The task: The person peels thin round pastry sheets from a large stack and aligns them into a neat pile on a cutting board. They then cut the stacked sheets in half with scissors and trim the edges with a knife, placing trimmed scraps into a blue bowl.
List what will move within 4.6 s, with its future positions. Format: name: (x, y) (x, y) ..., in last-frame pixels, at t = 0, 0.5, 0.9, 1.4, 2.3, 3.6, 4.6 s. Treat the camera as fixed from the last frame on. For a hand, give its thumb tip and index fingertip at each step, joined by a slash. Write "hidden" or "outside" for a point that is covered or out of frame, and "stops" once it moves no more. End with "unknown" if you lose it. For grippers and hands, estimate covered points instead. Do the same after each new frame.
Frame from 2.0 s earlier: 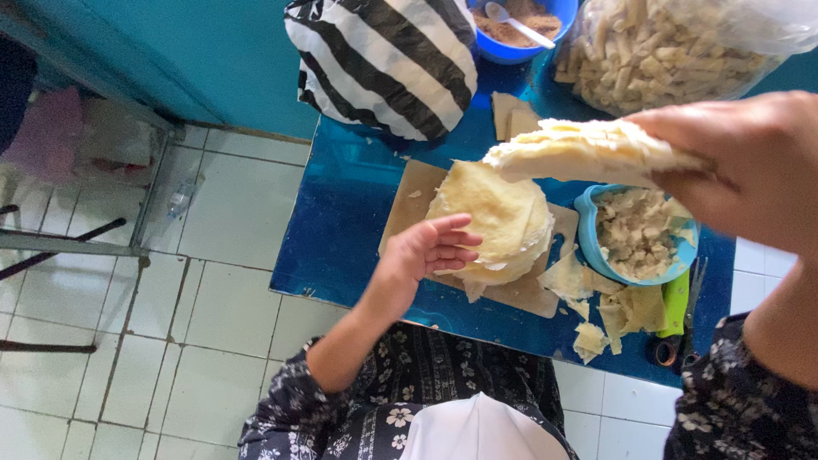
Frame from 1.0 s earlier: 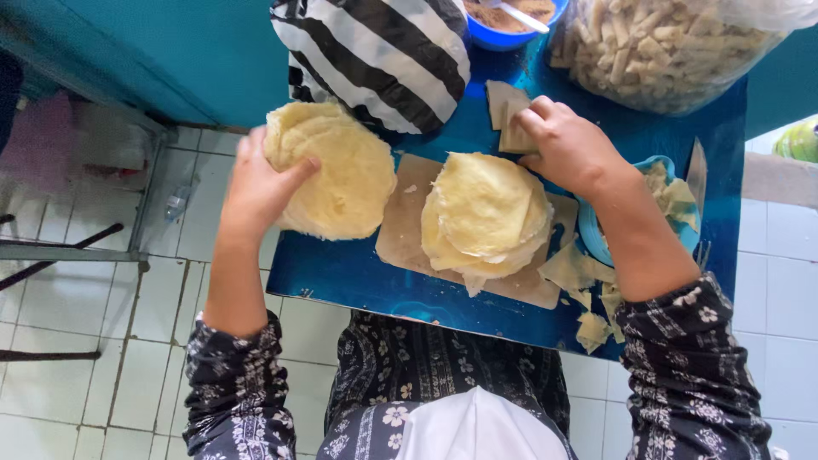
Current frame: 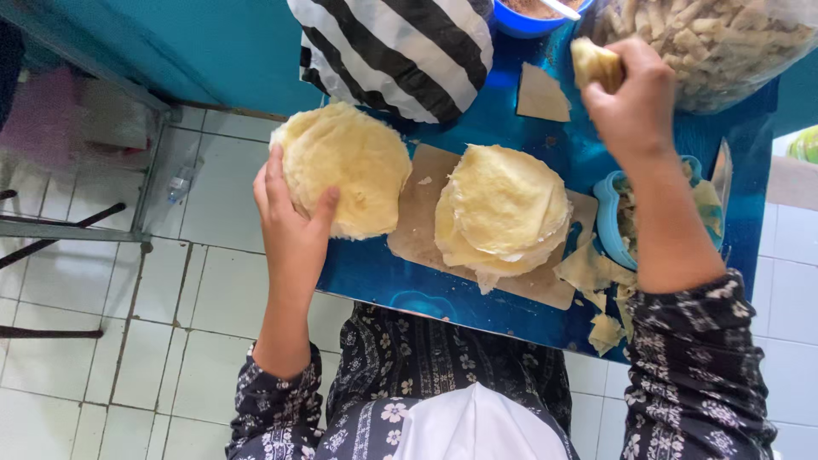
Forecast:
triangular pastry pieces: (594, 65) (539, 86) stops
left hand: (334, 191)/(275, 145) (331, 218)/(288, 186) (504, 356)/(534, 326) (570, 439)/outside (523, 385)/(537, 386) (481, 327)/(480, 319) (474, 377)/(477, 370)
right hand: (593, 83)/(599, 61) (528, 214)/(539, 214) (443, 389)/(432, 373) (456, 446)/(472, 436) (418, 388)/(435, 382) (408, 322)/(416, 318) (467, 322)/(473, 313)

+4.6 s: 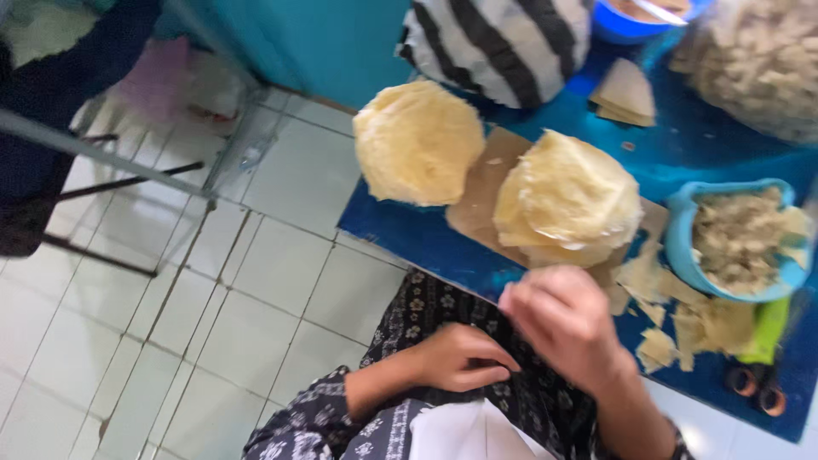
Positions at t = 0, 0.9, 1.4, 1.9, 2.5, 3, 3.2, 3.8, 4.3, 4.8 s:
small stack of round pastry sheets: (578, 189) (573, 177) (629, 161) (493, 141) (410, 116) (408, 134) (407, 137) (402, 145) (400, 156) (399, 163)
thin loose pastry sheets: hidden hidden hidden hidden (551, 209) (551, 207) (549, 207) (561, 192) (552, 213) (559, 197)
left hand: (501, 377)/(505, 370) (505, 268)/(518, 244) (540, 181)/(563, 173) (476, 137)/(484, 119) (384, 115)/(393, 88) (389, 134)/(393, 108) (387, 139)/(391, 113) (385, 146)/(387, 119) (382, 156)/(383, 128) (378, 164)/(383, 137)
right hand: (509, 309)/(517, 300) (548, 226)/(561, 220) (664, 151)/(666, 153) (595, 227)/(606, 202) (538, 259)/(539, 230) (516, 255)/(521, 235) (515, 245)/(518, 231) (592, 197)/(589, 196) (578, 185)/(593, 169) (585, 203)/(581, 200)

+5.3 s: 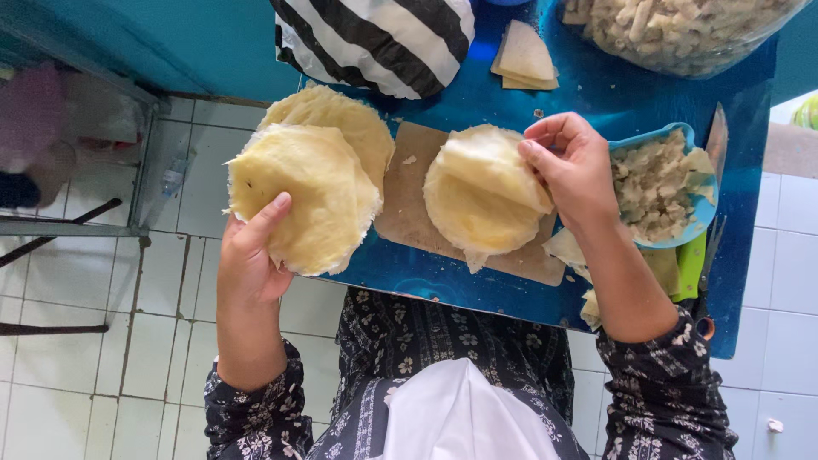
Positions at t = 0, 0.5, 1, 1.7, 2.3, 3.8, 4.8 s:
small stack of round pastry sheets: (304, 198) (335, 161) (326, 156) (357, 216) (385, 269) (430, 279) (419, 281)
thin loose pastry sheets: (496, 169) (474, 189) (475, 200) (485, 171) (478, 182) (497, 182) (526, 145)
left hand: (285, 198)/(283, 162) (339, 153)/(330, 110) (317, 154)/(298, 102) (350, 213)/(347, 164) (374, 264)/(374, 221) (429, 276)/(464, 194) (406, 276)/(425, 254)
right hand: (520, 144)/(532, 130) (489, 187)/(492, 181) (485, 223)/(488, 199) (510, 169)/(520, 156) (505, 203)/(506, 186) (532, 148)/(532, 148) (578, 130)/(557, 122)

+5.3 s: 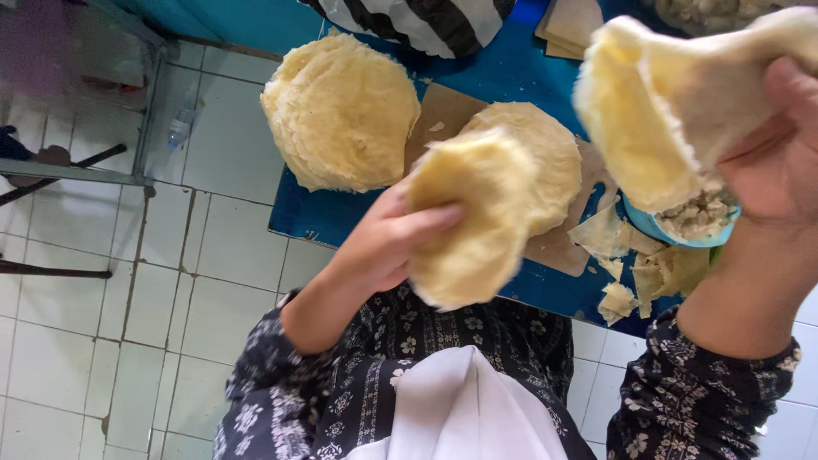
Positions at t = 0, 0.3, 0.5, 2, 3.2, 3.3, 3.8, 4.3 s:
small stack of round pastry sheets: (470, 217) (523, 167) (519, 168) (518, 160) stops
thin loose pastry sheets: (671, 107) (705, 114) (691, 126) (662, 128) (497, 185) (501, 186) (341, 256) (371, 232)
left hand: (453, 214)/(471, 180) (521, 153)/(528, 111) (512, 157)/(519, 112) (585, 127)/(567, 103) (478, 224)/(489, 211) (465, 232)/(479, 223) (333, 254)/(361, 224) (364, 229)/(388, 193)
right hand: (771, 76)/(751, 31) (802, 89)/(792, 68) (790, 104)/(779, 85) (756, 94)/(746, 82) (545, 161)/(523, 139) (570, 147)/(546, 124) (617, 141)/(611, 106) (514, 214)/(495, 173)

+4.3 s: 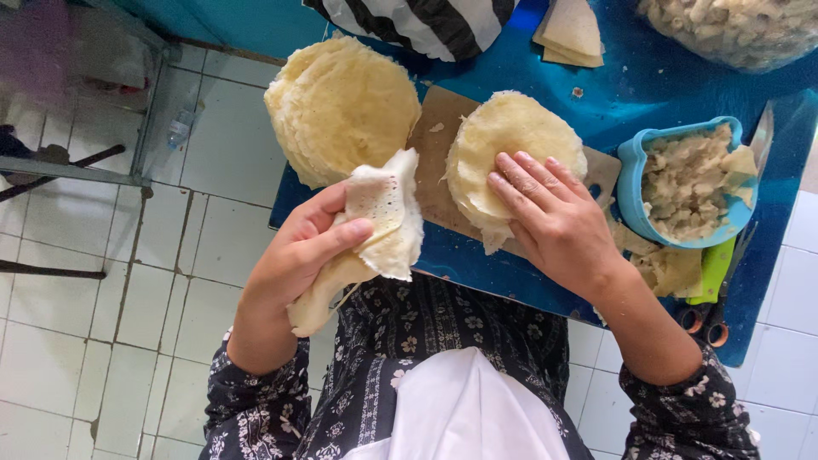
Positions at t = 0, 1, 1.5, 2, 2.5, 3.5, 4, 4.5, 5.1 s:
small stack of round pastry sheets: (515, 161) (515, 161) (515, 161) (515, 161) (515, 161) (517, 150) (517, 147) stops
thin loose pastry sheets: (371, 230) (378, 229) (376, 209) (494, 199) (508, 183) hidden hidden hidden hidden
left hand: (364, 226)/(388, 192) (400, 215)/(417, 180) (388, 183)/(403, 156) (465, 177)/(488, 114) (480, 156)/(488, 150) (437, 204)/(444, 187) (484, 201)/(503, 157) (479, 181)/(494, 163) (485, 167)/(489, 158)
right hand: (512, 215)/(493, 174) (603, 150)/(615, 141) (505, 224)/(493, 189) (545, 212)/(537, 178) (547, 192)/(533, 181) (508, 219)/(500, 186) (516, 197)/(517, 179) (520, 193)/(522, 174) (508, 199)/(518, 179)

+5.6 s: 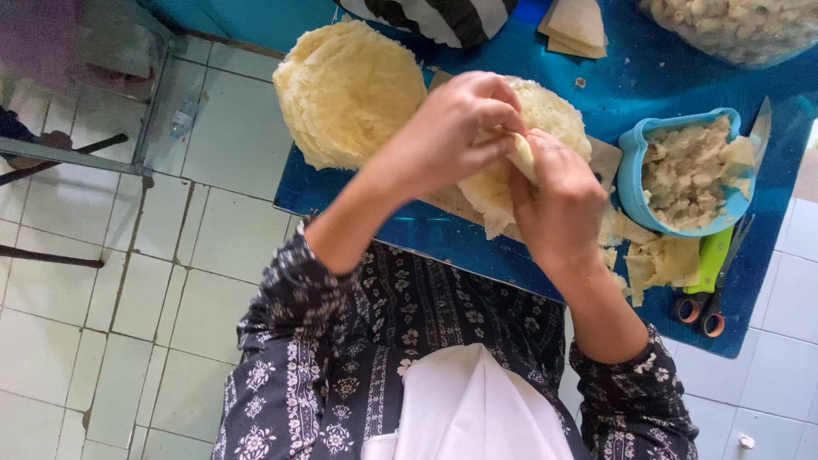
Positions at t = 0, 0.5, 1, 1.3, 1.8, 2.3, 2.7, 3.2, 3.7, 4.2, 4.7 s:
small stack of round pastry sheets: (532, 133) (639, 113) (726, 131) (727, 152) (722, 167) (713, 172) (691, 173) (519, 159) (522, 164) (514, 168) (514, 168)
ragged stack of round pastry sheets: (491, 197) (491, 197) (516, 151) (520, 150) (515, 150) (526, 155) (493, 130) (343, 82) (345, 89) stops
black and orange scissors: (714, 294) (714, 294) (714, 294) (714, 294) (714, 294) (714, 294) (714, 294) (714, 294) (714, 294) (714, 294) (704, 277)
left hand: (513, 143)/(518, 124) (504, 138)/(464, 111) (502, 128)/(462, 100) (509, 127)/(486, 89) (510, 120)/(495, 98) (521, 132)/(514, 99) (493, 109)/(482, 75) (319, 61)/(294, 37) (487, 161)/(505, 127) (500, 192)/(499, 134) (505, 211)/(512, 155)
right hand: (513, 163)/(527, 132) (648, 110)/(667, 80) (754, 139)/(767, 96) (757, 160)/(769, 114) (752, 175)/(762, 134) (746, 179)/(756, 140) (718, 178)/(733, 137) (516, 191)/(512, 168) (501, 219)/(496, 178) (690, 248)/(702, 243) (715, 222)/(750, 202)

